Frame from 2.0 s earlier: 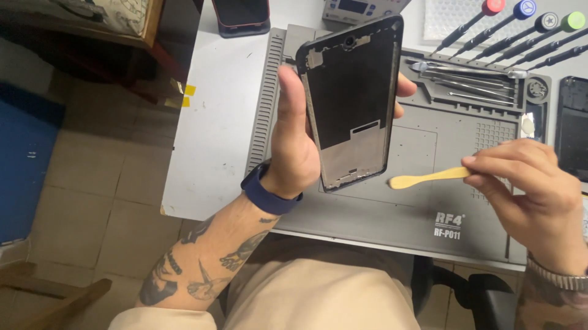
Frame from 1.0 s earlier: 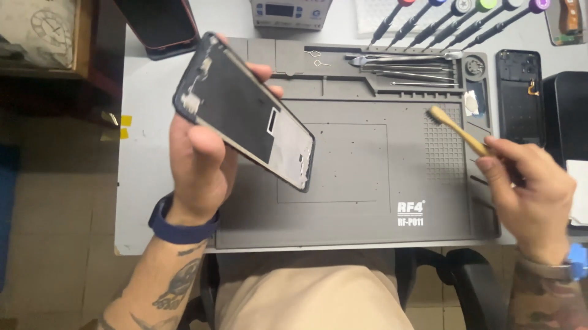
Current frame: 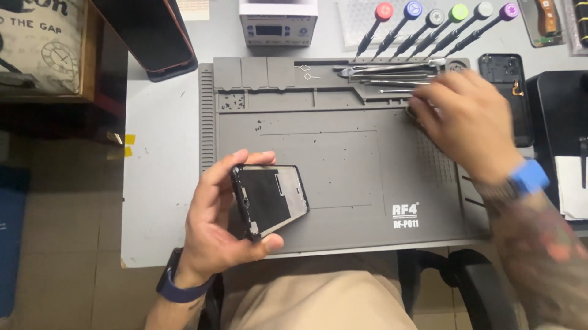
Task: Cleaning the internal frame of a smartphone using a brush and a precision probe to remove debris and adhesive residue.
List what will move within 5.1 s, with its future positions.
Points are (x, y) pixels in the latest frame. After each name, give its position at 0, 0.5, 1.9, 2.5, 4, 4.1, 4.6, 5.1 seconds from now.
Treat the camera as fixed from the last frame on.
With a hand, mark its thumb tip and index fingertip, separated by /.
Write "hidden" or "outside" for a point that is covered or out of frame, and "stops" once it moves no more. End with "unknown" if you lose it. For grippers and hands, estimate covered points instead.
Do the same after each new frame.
black smartphone frame: (270, 198) (258, 201) (271, 149) (279, 154) (284, 149) stops
thin metal precision probe: (402, 92) hidden (394, 121) (359, 125) (355, 132) stops
left hand: (279, 243)/(245, 156) (265, 244)/(233, 162) (273, 188)/(256, 107) (294, 192)/(270, 104) (300, 188)/(278, 94) stops
right hand: (410, 98)/(422, 97) (401, 87)/(406, 100) (398, 114)/(399, 116) (335, 138)/(345, 134) (338, 139)/(340, 135) (339, 140)/(340, 137) stops

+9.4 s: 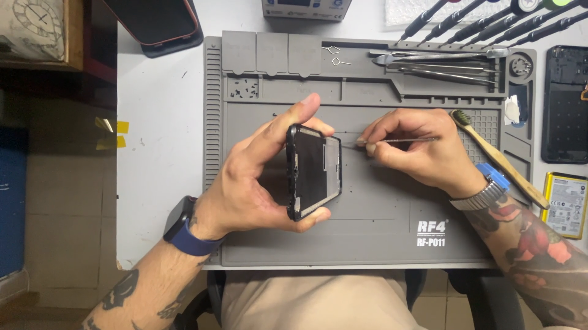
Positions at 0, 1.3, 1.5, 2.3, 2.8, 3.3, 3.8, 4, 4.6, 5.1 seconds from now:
thin metal precision probe: (392, 140) (392, 140) (392, 142) (392, 142) (392, 144) (392, 143) (392, 155) (392, 163) (390, 178) (391, 183)
right hand: (371, 146)/(373, 148) (370, 145)/(372, 146) (371, 146)/(373, 149) (370, 146)/(375, 149) (370, 148)/(373, 149) (370, 148)/(373, 151) (370, 158)/(373, 160) (368, 169)/(374, 171) (368, 187)/(375, 188) (366, 188)/(373, 192)

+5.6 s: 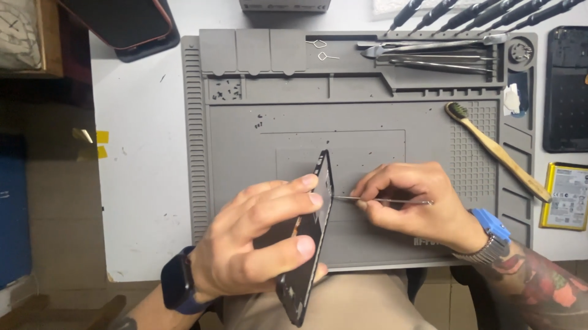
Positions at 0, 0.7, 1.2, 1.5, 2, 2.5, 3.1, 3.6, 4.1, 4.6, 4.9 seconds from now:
left hand: (323, 269)/(305, 246) (321, 268)/(312, 243) (323, 267)/(311, 240) (324, 268)/(312, 236) (322, 270)/(313, 240) (322, 269)/(313, 240) stops

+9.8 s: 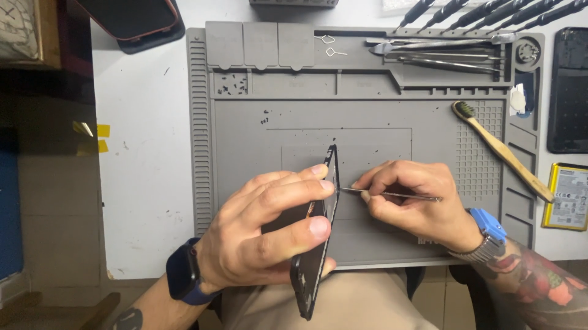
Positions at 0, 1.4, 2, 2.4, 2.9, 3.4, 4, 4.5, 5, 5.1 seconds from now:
left hand: (333, 265)/(321, 227) (330, 266)/(317, 225) (331, 266)/(319, 226) (332, 264)/(314, 215) (330, 262)/(313, 214) (332, 261)/(313, 214) stops

